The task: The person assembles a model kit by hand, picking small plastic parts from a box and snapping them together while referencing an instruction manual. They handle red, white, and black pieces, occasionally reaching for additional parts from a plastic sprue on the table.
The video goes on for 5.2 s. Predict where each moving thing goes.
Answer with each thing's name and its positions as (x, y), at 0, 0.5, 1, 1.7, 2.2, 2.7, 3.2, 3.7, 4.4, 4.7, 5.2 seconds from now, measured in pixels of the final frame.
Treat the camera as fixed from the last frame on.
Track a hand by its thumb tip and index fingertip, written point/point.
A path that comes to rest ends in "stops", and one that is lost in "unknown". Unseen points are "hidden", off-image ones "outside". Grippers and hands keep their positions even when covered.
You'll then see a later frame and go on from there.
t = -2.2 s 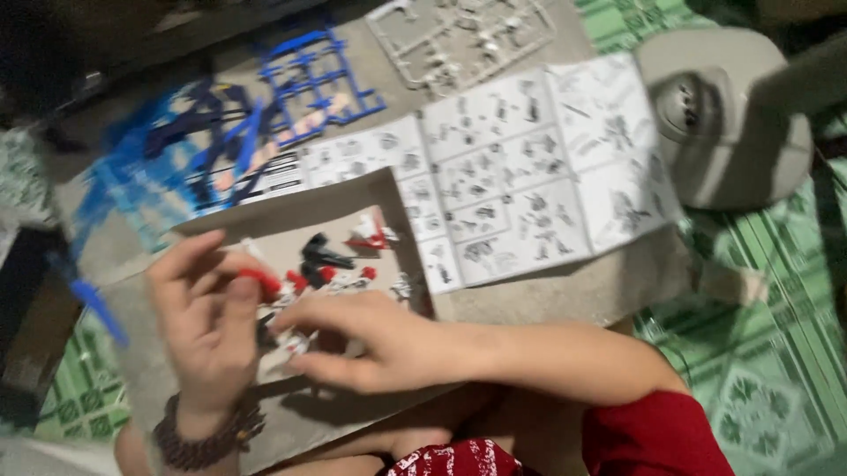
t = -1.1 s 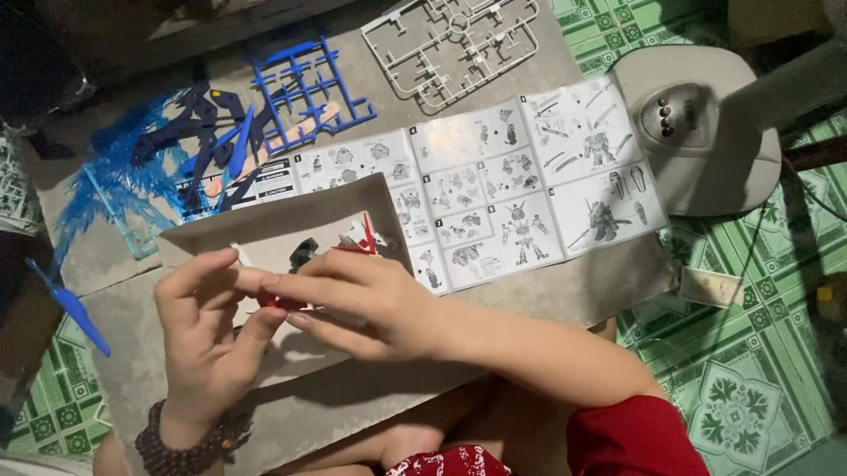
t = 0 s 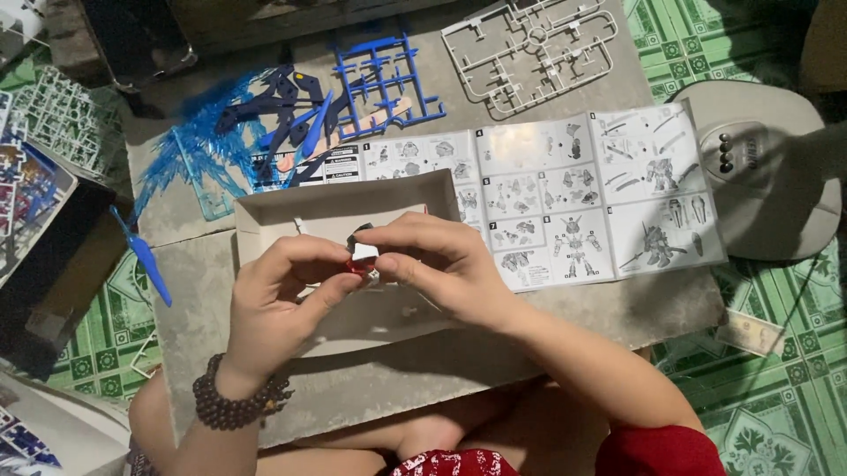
red model part with white joint: (360, 266) (357, 270) (358, 270) hidden hidden (358, 274) (341, 259) (340, 260) (347, 252) (349, 262) (347, 277)
small white armor piece: (365, 251) (359, 260) (361, 258) (353, 267) (354, 262) (347, 262) (350, 264) (351, 260) (358, 257) (360, 261) hidden
left hand: (357, 288)/(345, 254) (355, 270)/(349, 252) (354, 267)/(357, 247) (346, 282)/(339, 257) (337, 272)/(348, 249) (340, 277)/(330, 236) (343, 280)/(337, 243) (342, 276)/(332, 237) (341, 263)/(345, 242) (342, 264)/(348, 259) (343, 274)/(343, 261)
right hand: (382, 270)/(363, 242) (372, 274)/(360, 249) (371, 273)/(358, 235) (380, 282)/(372, 256) (383, 279)/(365, 251) (357, 296)/(350, 247) (365, 278)/(353, 250) (364, 274)/(350, 252) (366, 263)/(353, 252) (364, 262)/(347, 251) (369, 277)/(343, 266)

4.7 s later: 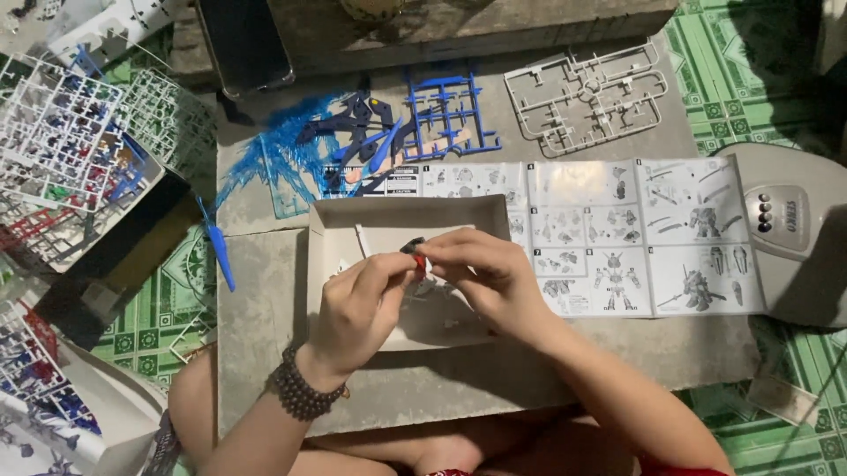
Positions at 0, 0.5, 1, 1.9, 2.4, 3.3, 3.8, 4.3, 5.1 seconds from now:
red model part with white joint: (420, 266) (421, 277) (426, 300) (437, 327) (434, 326) (437, 280) (427, 266) (435, 273) (427, 273)
small white armor piece: (429, 266) hidden hidden hidden hidden (445, 272) (425, 249) (428, 260) (425, 258)
left hand: (410, 268)/(421, 262) (414, 275)/(421, 262) (410, 292)/(423, 282) (420, 349)/(433, 301) (433, 317)/(433, 317) (427, 276)/(442, 300) (427, 271)/(432, 275) (434, 286)/(436, 271) (429, 285)/(435, 283)
right hand: (433, 267)/(421, 255) (440, 280)/(424, 265) (444, 303)/(432, 293) (458, 346)/(462, 329) (449, 346)/(451, 324) (460, 272)/(429, 260) (554, 178)/(536, 165) (616, 158)/(597, 150) (601, 146)/(587, 141)

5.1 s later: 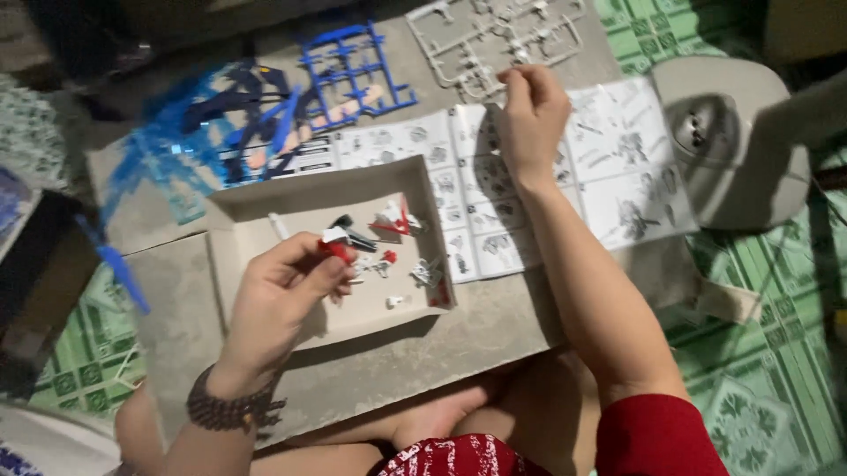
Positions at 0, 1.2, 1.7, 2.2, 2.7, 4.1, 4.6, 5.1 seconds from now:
small white armor piece: (333, 235) (341, 241) (344, 242) (346, 242) (350, 239) (345, 228) (352, 231) (360, 234)
left hand: (343, 264)/(352, 260) (347, 269)/(354, 262) (351, 269)/(354, 269) (353, 272)/(358, 266) (354, 272)/(355, 269) (345, 257)/(356, 253) (351, 260)/(365, 244) (362, 257)/(363, 238)
right hand: (514, 76)/(499, 74) (499, 80)/(483, 84) (501, 82)/(485, 86) (500, 81)/(484, 86) (497, 79)/(482, 85) (472, 85)/(460, 85) (367, 250)/(343, 238) (369, 248)/(352, 234)

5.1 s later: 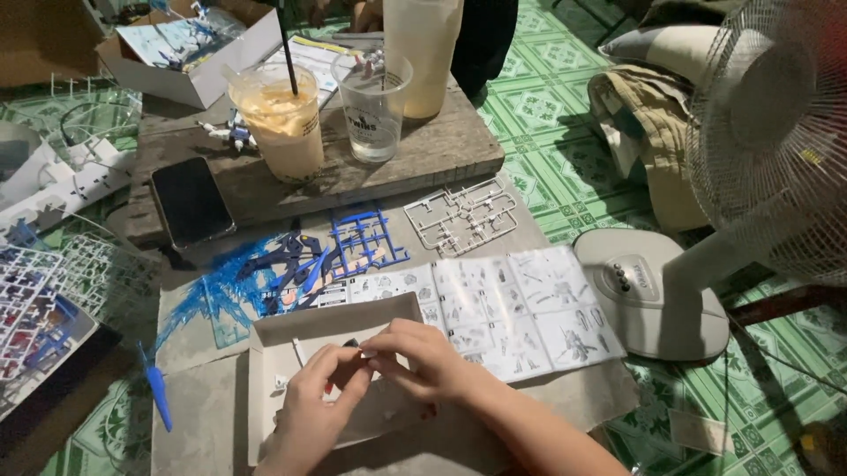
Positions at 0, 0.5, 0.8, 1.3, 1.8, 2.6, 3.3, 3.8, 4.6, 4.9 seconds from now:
red model part with white joint: hidden hidden hidden hidden (355, 348) (353, 349) (348, 357) (361, 366) (346, 360) (351, 368)
small white armor piece: (368, 354) hidden hidden hidden (348, 339) (357, 343) (356, 353) (352, 353) (346, 352) (354, 361)
left hand: (365, 378)/(367, 363) (360, 380)/(370, 368) (354, 380)/(368, 375) (349, 385)/(368, 375) (352, 355)/(362, 354) (354, 354)/(356, 340) (354, 370)/(356, 361) (363, 378)/(363, 370) (352, 371)/(349, 352) (345, 381)/(348, 354)
right hand: (375, 363)/(365, 348) (373, 363)/(358, 356) (379, 377)/(354, 358) (375, 376)/(347, 364) (369, 345)/(354, 328) (375, 340)/(362, 329) (475, 243)/(464, 246) stops

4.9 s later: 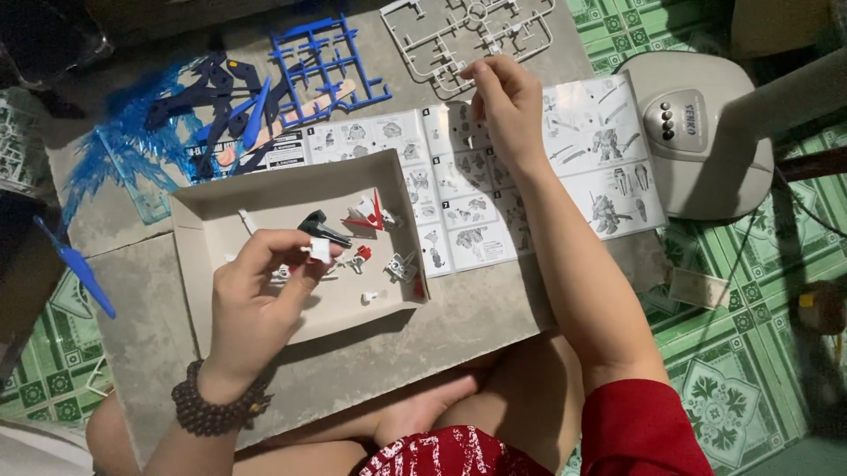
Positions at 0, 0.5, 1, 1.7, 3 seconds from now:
red model part with white joint: (318, 258) (329, 262) (322, 246) (336, 296) (342, 319)
left hand: (313, 273)/(310, 242) (324, 271)/(311, 240) (338, 275)/(320, 224) (357, 307)/(331, 271) (368, 319)/(334, 307)
right hand: (478, 69)/(464, 77) (473, 68)/(459, 76) (472, 67)/(457, 76) (354, 292)/(326, 265) (355, 309)/(357, 295)

